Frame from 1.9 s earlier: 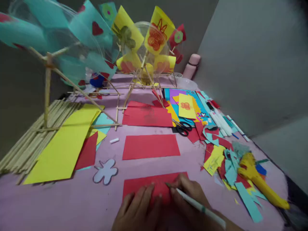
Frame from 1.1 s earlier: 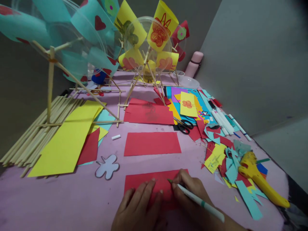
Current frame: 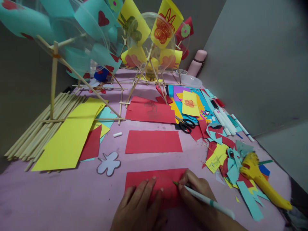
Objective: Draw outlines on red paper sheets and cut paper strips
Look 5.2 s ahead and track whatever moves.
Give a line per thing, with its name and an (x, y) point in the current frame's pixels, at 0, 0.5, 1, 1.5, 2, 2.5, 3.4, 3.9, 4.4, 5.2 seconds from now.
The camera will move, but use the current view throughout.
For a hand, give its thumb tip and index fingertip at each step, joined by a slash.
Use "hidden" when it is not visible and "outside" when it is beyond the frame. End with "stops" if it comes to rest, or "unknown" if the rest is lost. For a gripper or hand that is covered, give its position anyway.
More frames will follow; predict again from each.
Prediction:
white marker with green tip: (204, 200) (205, 204) (204, 206) (201, 206) (202, 198) (185, 199) (182, 201) (184, 199) (193, 193) (186, 193)
left hand: (160, 211)/(161, 194) (160, 211)/(160, 192) (159, 211)/(161, 192) (160, 210)/(161, 192) (159, 210)/(159, 191) (161, 213)/(161, 189) (161, 212)/(160, 190) (160, 212)/(160, 190) (162, 212)/(160, 189) (163, 212)/(158, 184)
right hand: (180, 188)/(184, 192) (179, 190)/(184, 197) (177, 192)/(184, 199) (175, 193)/(181, 199) (175, 187)/(180, 193) (162, 189)/(165, 193) (162, 186)/(163, 193) (163, 184)/(165, 190) (167, 181)/(173, 187) (164, 179)/(167, 185)

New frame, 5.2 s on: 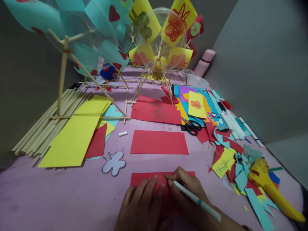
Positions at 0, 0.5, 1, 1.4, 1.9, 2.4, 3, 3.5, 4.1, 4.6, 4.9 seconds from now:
white marker with green tip: (193, 197) (194, 200) (194, 198) (193, 197) (193, 197) (195, 199) (198, 202) (199, 203) (198, 198) (198, 196) (198, 195)
right hand: (170, 181)/(173, 188) (171, 186)/(175, 193) (171, 183)/(174, 188) (171, 182)/(173, 187) (172, 181)/(174, 188) (173, 182)/(176, 189) (174, 186)/(177, 192) (174, 186)/(178, 194) (175, 183)/(178, 189) (175, 180)/(177, 186) (175, 179)/(178, 185)

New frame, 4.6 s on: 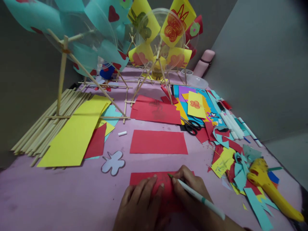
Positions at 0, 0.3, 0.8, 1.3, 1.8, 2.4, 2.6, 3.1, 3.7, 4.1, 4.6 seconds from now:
white marker with green tip: (197, 196) (197, 194) (201, 188) (199, 190) (199, 191) (200, 193) (200, 194) (208, 186) (204, 198) (211, 194) (204, 202)
right hand: (174, 179)/(177, 185) (174, 179)/(177, 185) (176, 177)/(181, 182) (174, 179)/(180, 184) (175, 179)/(181, 185) (176, 183)/(180, 188) (176, 184)/(181, 189) (181, 177)/(187, 184) (175, 184)/(183, 191) (183, 178)/(188, 187) (179, 187)/(181, 192)

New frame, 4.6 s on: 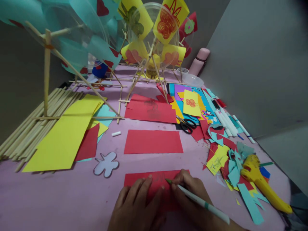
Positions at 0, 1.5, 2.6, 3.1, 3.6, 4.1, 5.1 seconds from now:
white marker with green tip: (198, 201) (204, 197) (205, 191) (212, 186) (213, 186) (208, 183) outside
left hand: (162, 211)/(161, 189) (161, 212)/(162, 190) (160, 211)/(160, 188) (138, 194)/(141, 183) (151, 183)/(154, 187) (167, 189)/(164, 190) (141, 207)/(147, 194)
right hand: (174, 187)/(176, 192) (178, 187)/(185, 193) (179, 185)/(186, 192) (185, 171)/(190, 173) (194, 168)/(192, 168) (189, 168)/(188, 168) (201, 208)/(193, 201)

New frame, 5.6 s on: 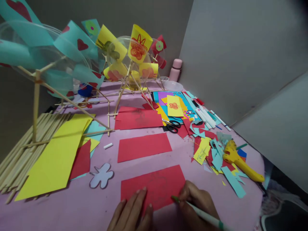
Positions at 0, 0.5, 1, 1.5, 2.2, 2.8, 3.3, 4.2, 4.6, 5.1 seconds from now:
white marker with green tip: (203, 215) (202, 189) (181, 201) (179, 203) (178, 204) (177, 204) (181, 202) (181, 202) (183, 202) (181, 203)
right hand: (181, 201)/(187, 208) (176, 179)/(181, 185) (162, 187)/(166, 195) (161, 189)/(162, 195) unknown

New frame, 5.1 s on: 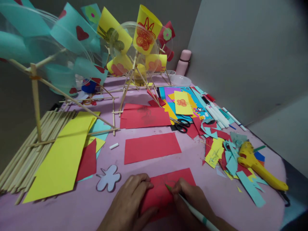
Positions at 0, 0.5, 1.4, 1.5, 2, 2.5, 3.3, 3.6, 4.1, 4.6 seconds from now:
white marker with green tip: (193, 210) (193, 210) (193, 208) (193, 208) (190, 211) (187, 211) (185, 212) (185, 213) (186, 215) (189, 211)
right hand: (175, 193)/(174, 200) (177, 192)/(173, 198) (177, 191)/(176, 196) (177, 191)/(176, 197) (172, 196)/(170, 200) (173, 197)/(168, 200) (168, 199)/(167, 202) (168, 200)/(166, 204) (168, 200)/(164, 206) (169, 199)/(167, 206)

